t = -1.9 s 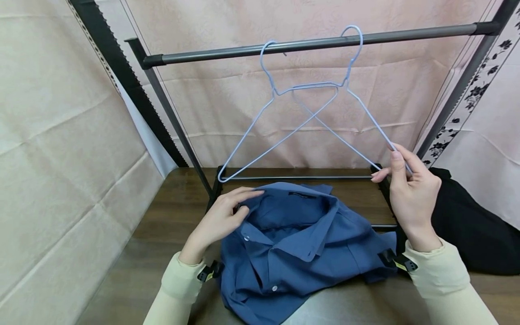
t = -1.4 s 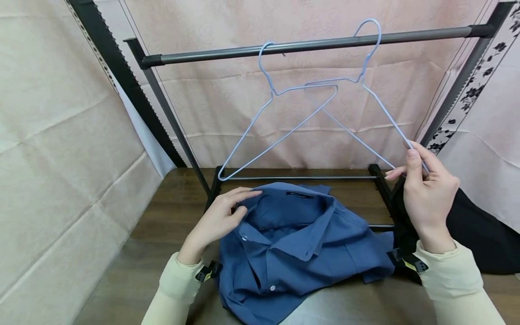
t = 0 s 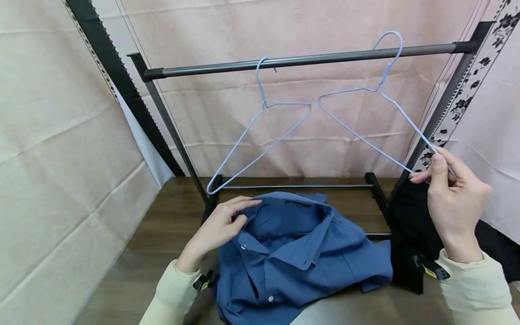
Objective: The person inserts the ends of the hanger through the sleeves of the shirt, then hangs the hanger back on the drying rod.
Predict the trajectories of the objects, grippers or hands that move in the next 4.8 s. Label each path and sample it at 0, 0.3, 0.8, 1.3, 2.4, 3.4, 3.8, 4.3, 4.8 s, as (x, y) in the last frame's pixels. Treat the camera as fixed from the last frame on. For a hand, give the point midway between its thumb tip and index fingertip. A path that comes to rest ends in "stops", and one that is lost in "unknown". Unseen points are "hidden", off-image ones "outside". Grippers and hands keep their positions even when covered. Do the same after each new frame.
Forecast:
light blue wire hanger: (380, 91) (392, 82) (419, 77) (437, 81) (369, 154) (309, 174) (295, 173) (295, 166) (300, 163)
blue collared shirt: (288, 259) (288, 259) (289, 256) (287, 252) (288, 250) (289, 248) (293, 239) (293, 226) (289, 230)
left hand: (251, 208) (254, 207) (256, 203) (252, 196) (249, 190) (257, 187) (265, 174) (290, 162) (266, 161)
right hand: (431, 150) (445, 147) (476, 150) (491, 157) (462, 194) (391, 200) (376, 199) (369, 199) (370, 197)

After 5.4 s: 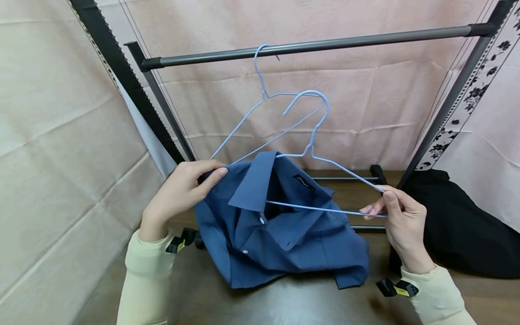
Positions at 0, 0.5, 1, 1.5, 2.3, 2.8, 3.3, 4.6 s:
light blue wire hanger: (310, 152) (307, 152) (301, 151) (295, 156) (279, 164) (276, 164) (271, 155) (259, 147)
blue collared shirt: (278, 227) (278, 225) (274, 218) (268, 220) (262, 222) (261, 223) (260, 219) (261, 216)
left hand: (225, 173) (230, 159) (249, 152) (264, 156) (271, 166) (268, 164) (262, 156) (250, 149)
right hand: (378, 189) (376, 193) (364, 196) (354, 201) (347, 203) (350, 193) (348, 192) (306, 206)

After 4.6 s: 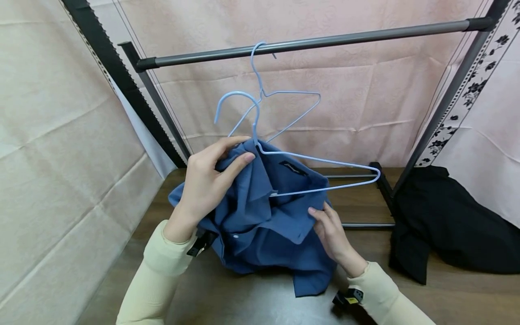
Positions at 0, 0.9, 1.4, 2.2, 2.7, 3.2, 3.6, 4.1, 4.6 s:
light blue wire hanger: (258, 147) (278, 134) (265, 145) (275, 176) (268, 165) stops
blue collared shirt: (260, 217) (278, 207) (280, 216) (280, 225) (278, 222) (277, 222) stops
left hand: (248, 149) (232, 161) (220, 173) (220, 187) (219, 183) stops
right hand: (305, 206) (365, 191) (369, 184) (375, 175) (371, 179) (368, 188) (361, 198) (354, 196) (343, 190)

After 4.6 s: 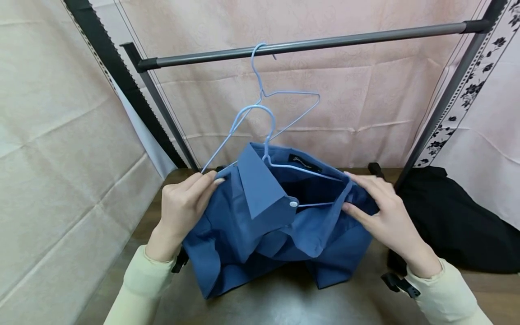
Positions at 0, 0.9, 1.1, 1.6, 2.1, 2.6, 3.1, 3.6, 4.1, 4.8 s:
light blue wire hanger: (267, 162) (295, 184) (295, 183) (312, 174) (319, 175) (319, 180) (319, 185) (323, 178) (346, 168) (364, 167)
blue collared shirt: (275, 223) (279, 229) (279, 229) (281, 227) (283, 229) (281, 231) (282, 232) (288, 229) (306, 226) (318, 226)
left hand: (218, 179) (243, 193) (244, 193) (222, 185) (218, 191) (210, 195) (206, 196) (217, 191) (229, 192) (249, 255)
right hand: (343, 189) (325, 195) (327, 198) (340, 194) (350, 195) (348, 201) (357, 215) (369, 215) (392, 208) (409, 209)

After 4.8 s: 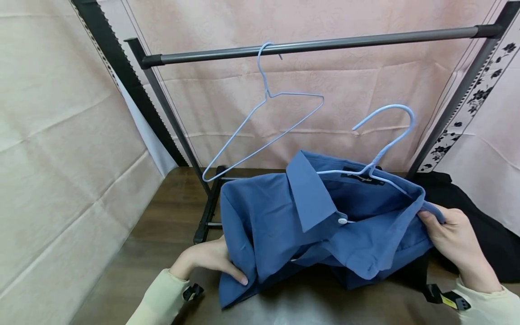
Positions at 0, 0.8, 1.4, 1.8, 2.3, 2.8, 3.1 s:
light blue wire hanger: (369, 171) (376, 166) (426, 144) (427, 140) (428, 136) (456, 114) (454, 116)
blue collared shirt: (321, 229) (323, 222) (327, 199) (327, 199) (338, 195) (357, 183) (360, 183)
left hand: (249, 256) (248, 234) (221, 192) (224, 203) (240, 204) (249, 222) (259, 225)
right hand: (413, 215) (422, 219) (438, 211) unknown

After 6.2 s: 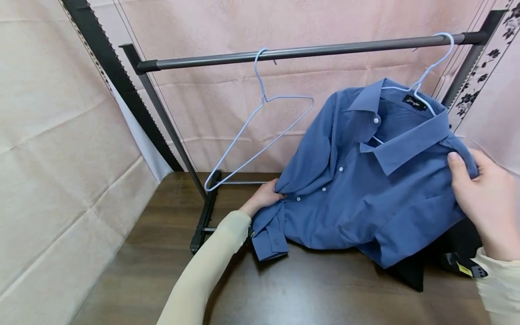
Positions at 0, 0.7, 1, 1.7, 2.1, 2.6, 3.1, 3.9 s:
light blue wire hanger: (414, 90) (405, 90) (388, 91) (354, 93) stops
blue collared shirt: (367, 176) (367, 173) (355, 174) (338, 176) (337, 175) (341, 175) stops
left hand: (283, 188) (276, 157) (279, 152) (273, 153) (271, 163) (270, 168) (295, 167) (367, 256)
right hand: (456, 153) (432, 169) (409, 176) (372, 178) (372, 180) (371, 200) (417, 177) (461, 186)

